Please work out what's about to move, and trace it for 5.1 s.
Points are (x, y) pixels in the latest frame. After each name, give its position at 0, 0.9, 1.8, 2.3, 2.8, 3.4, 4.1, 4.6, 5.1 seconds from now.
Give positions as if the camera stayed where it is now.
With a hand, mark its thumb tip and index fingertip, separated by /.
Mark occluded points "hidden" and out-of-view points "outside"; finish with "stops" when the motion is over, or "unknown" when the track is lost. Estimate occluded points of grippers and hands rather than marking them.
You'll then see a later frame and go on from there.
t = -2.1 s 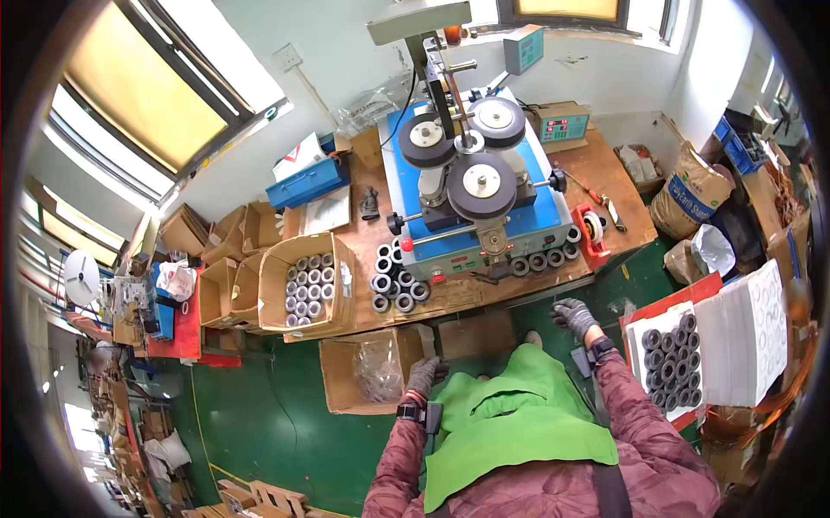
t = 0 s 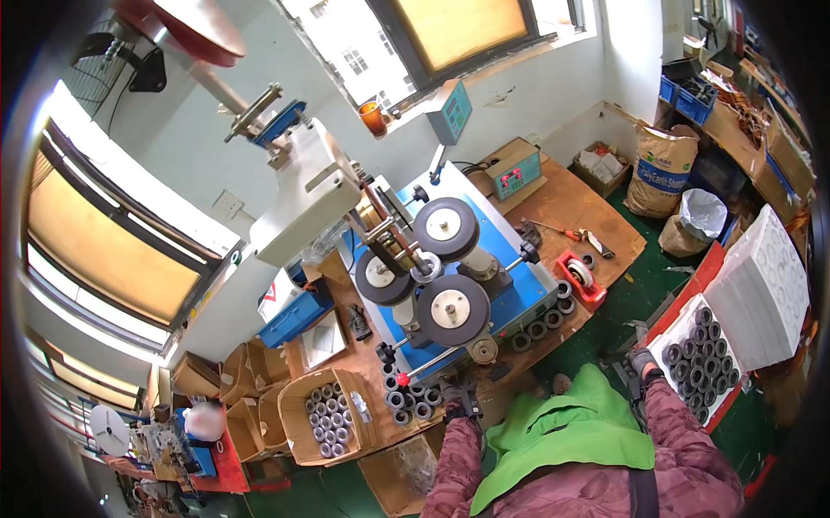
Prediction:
tape-wrapped silver ring core: (425, 267) (425, 267) (425, 267) (425, 267) (425, 267) (425, 267) (425, 267) (425, 267) (430, 289)
black roller on a swing arm with red-knobbed lever: (451, 310) (451, 310) (451, 310) (451, 310) (451, 310) (451, 310) (437, 323) (407, 388) (406, 394)
left hand: (440, 376)/(454, 369) (444, 388)/(443, 381) (422, 389)/(433, 384) (422, 390)/(435, 382) (422, 393)/(436, 384) (403, 416)/(413, 407) (409, 394)/(398, 392) (496, 398)/(495, 376) (399, 286)/(404, 281)
right hand: (626, 355)/(624, 357) (601, 356)/(600, 360) (611, 363)/(608, 366) (614, 347)/(613, 352) (583, 287)/(582, 286) (511, 282)/(506, 284) (418, 288)/(426, 290) (418, 278)/(425, 294) (396, 274)/(394, 267)

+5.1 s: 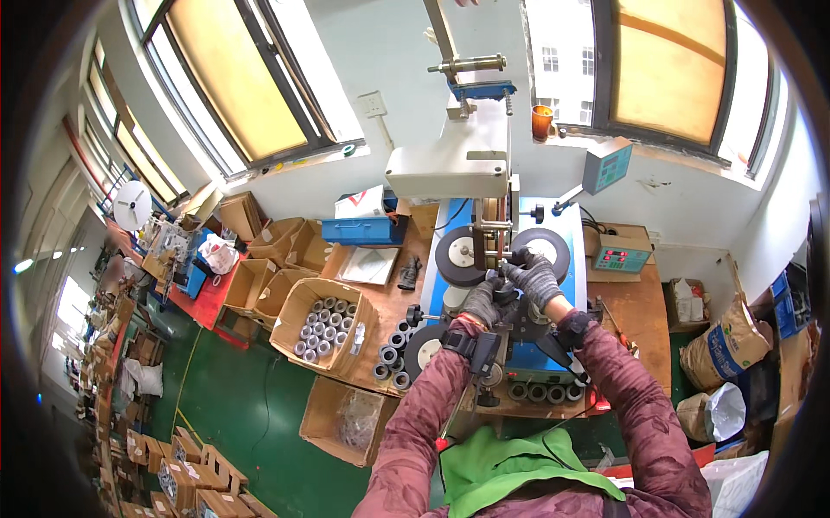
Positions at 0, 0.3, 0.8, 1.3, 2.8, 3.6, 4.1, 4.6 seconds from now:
tape-wrapped silver ring core: (502, 296) (503, 307) (503, 326) (454, 434) hidden hidden hidden hidden
dark grey ring core: hidden hidden hidden hidden (568, 386) (496, 280) (502, 284) (501, 277)
left hand: (499, 278)/(505, 277) (500, 279)/(507, 281) (507, 326)/(507, 320) (452, 432)/(450, 429) (371, 405)/(371, 401) (351, 351)/(355, 346) (505, 302)/(514, 301) (436, 291)/(446, 289)
right hand: (505, 268)/(508, 262) (505, 266)/(506, 261) (496, 297)/(492, 299) (575, 429)/(572, 436) (555, 404)/(578, 384) (495, 301)/(509, 266) (507, 295)/(512, 264) (528, 291)/(515, 274)

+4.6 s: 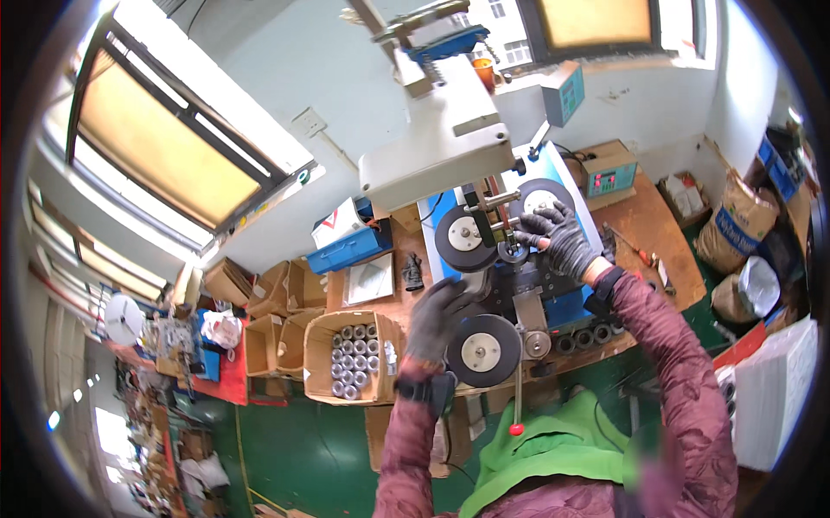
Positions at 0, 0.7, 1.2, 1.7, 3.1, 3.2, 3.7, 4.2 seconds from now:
black roller on a swing arm with red-knobbed lever: (481, 351) (510, 308) (520, 291) (528, 281) (523, 300) stops
left hand: (447, 289)/(456, 282) (452, 358)/(456, 360) (457, 332)/(455, 329) (459, 327)/(459, 323) (513, 340)/(512, 324) (537, 357)/(540, 345) (507, 281)/(502, 272) (504, 268)/(499, 262)
right hand: (539, 251)/(520, 238) (529, 259)/(510, 244) (581, 249)/(579, 230) (637, 259)/(639, 246) (533, 353)/(536, 343) (536, 359)/(538, 350) (559, 346)/(556, 336) (574, 313)/(571, 308)

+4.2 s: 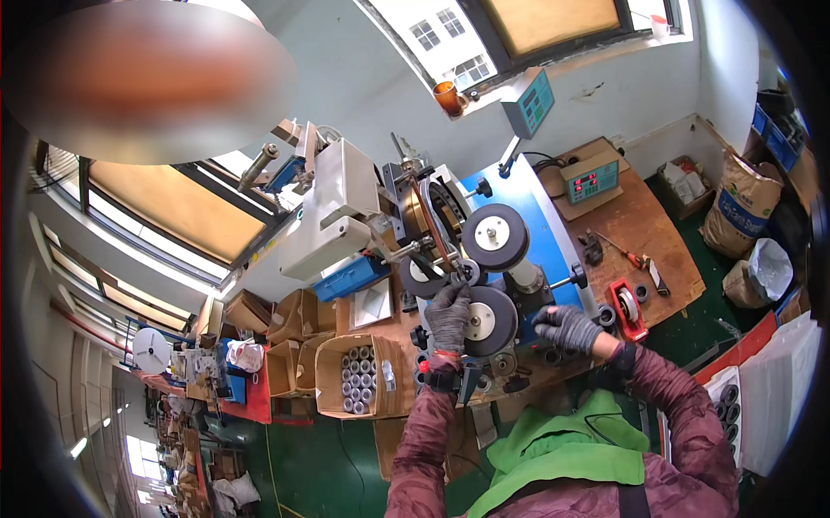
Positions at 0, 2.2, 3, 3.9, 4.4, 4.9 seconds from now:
left hand: (466, 291)/(463, 285) (553, 385)/(549, 378) (471, 468)/(470, 469) (471, 429)/(468, 430) (461, 444)/(465, 446) (467, 439)/(470, 442)
right hand: (538, 330)/(537, 325) (484, 249)/(480, 241) (472, 251)/(470, 241) (474, 260)/(474, 250) stops

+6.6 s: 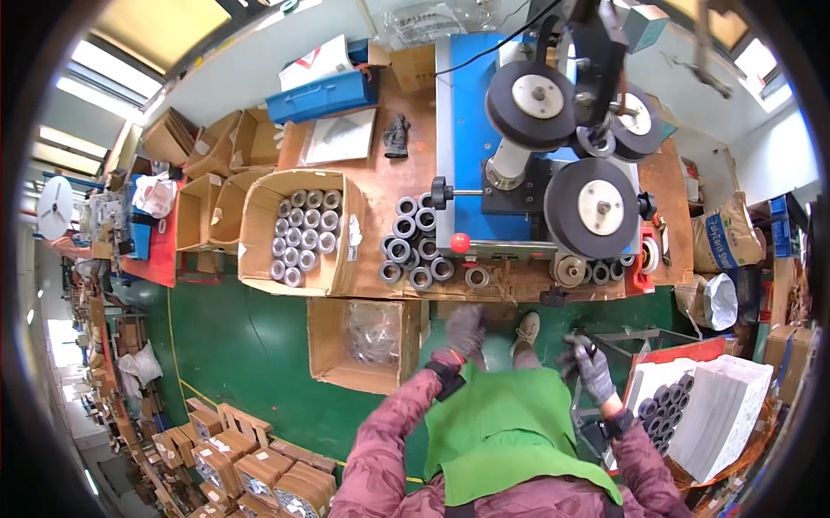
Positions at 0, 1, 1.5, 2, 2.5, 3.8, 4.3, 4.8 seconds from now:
tape-wrapped silver ring core: (477, 276) (429, 404) (333, 414) (285, 395) (290, 397) (324, 403) (372, 395) (502, 352)
small black scissors: (551, 298) (467, 423) (323, 457) (290, 399) (338, 338) (389, 389) (534, 291) (552, 299)
left hand: (479, 326)/(480, 312) (446, 406)/(420, 378) (335, 420)/(323, 393) (280, 413)/(281, 390) (291, 395)/(295, 393) (322, 403)/(323, 396) (368, 394)/(365, 384) (501, 354)/(496, 342)
right hand: (579, 346)/(567, 341) (477, 411)/(468, 424) (336, 444)/(327, 434) (293, 367)/(290, 369) (347, 307)/(354, 304) (410, 356)/(409, 358) (521, 287)/(524, 281) (632, 305)/(638, 297)

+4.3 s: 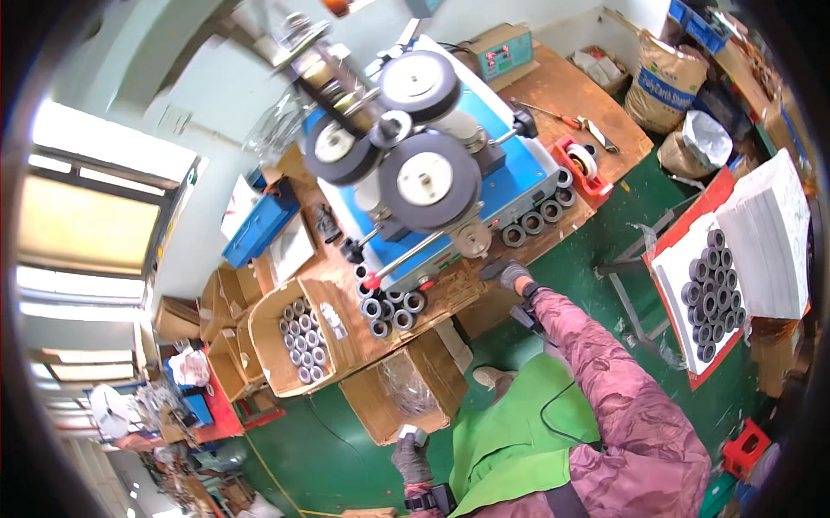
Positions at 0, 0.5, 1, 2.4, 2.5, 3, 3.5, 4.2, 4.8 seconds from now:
tape-wrapped silver ring core: (412, 436) (479, 343) (483, 335) (503, 322) (502, 313) (505, 296) (509, 320) (528, 259) (545, 246)
left hand: (407, 437)/(405, 431) (478, 345)/(475, 336) (486, 335)/(477, 327) (512, 326)/(502, 320) (510, 317)/(503, 313) (515, 306)/(513, 300) (505, 334)/(501, 309) (534, 288)/(521, 279) (562, 274)/(537, 241)
right hand: (496, 273)/(498, 265) (599, 213)/(599, 201) (588, 187)/(592, 181) (599, 246)/(602, 247) (591, 237)/(594, 240) (530, 305)/(535, 288) (515, 317)/(501, 285) (524, 254)/(521, 236) (543, 254)/(536, 248)

